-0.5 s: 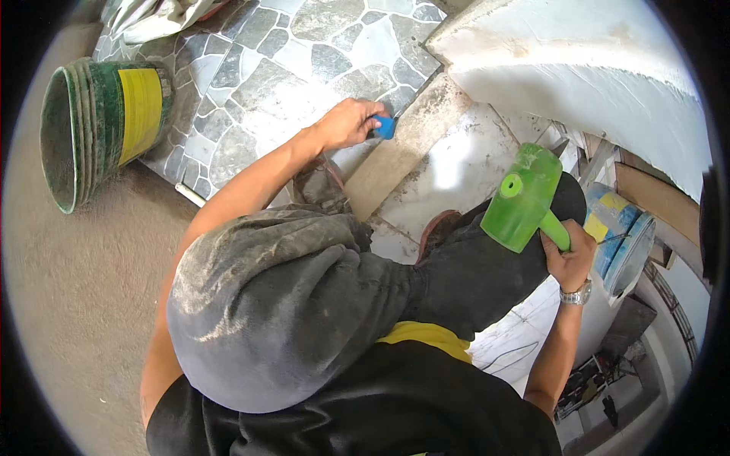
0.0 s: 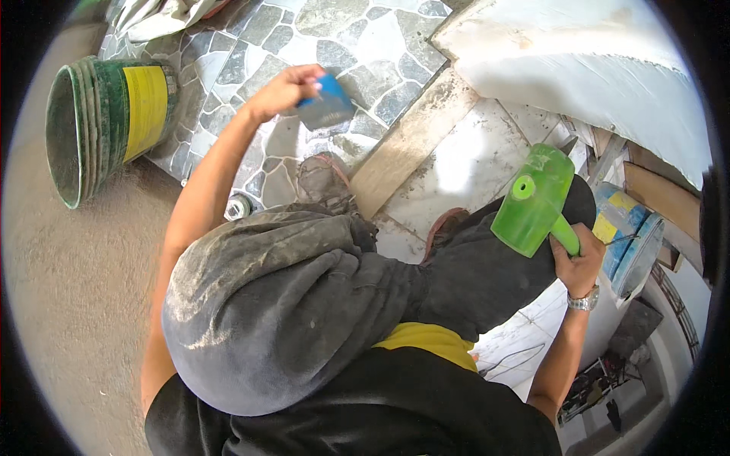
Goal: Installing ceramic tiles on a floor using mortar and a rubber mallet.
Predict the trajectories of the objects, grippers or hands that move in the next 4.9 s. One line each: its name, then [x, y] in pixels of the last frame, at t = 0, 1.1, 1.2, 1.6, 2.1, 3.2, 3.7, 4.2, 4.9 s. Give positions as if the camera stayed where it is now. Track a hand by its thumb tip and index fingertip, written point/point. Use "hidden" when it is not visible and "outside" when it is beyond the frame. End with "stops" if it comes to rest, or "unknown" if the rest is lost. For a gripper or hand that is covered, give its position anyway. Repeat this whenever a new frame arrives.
green rubber mallet: [540, 207] [534, 202] [533, 204] [527, 197] [534, 191] [543, 194] [534, 193] [528, 193] [540, 186]
blue-handled putty scraper: [325, 104] [377, 91] [353, 106] [357, 148] [391, 47] [337, 9] [348, 60] [407, 42] [372, 123]
left hand: [316, 91]/[325, 86] [358, 86]/[352, 82] [340, 97]/[338, 92] [365, 126]/[374, 127] [385, 28]/[387, 23] outside [348, 66]/[352, 44] [398, 51]/[409, 30] [354, 125]/[359, 105]

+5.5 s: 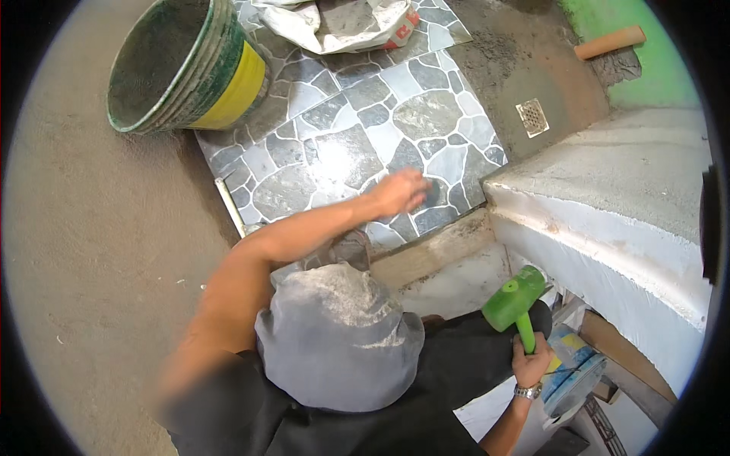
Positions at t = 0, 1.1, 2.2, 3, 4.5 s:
green rubber mallet: [517, 306] [519, 308] [517, 310] [501, 300] [489, 288]
blue-handled putty scraper: [430, 192] [428, 51] hidden hidden hidden
left hand: [417, 188]/[424, 176] [428, 54]/[421, 52] [206, 64]/[209, 71] [205, 80]/[207, 83] outside

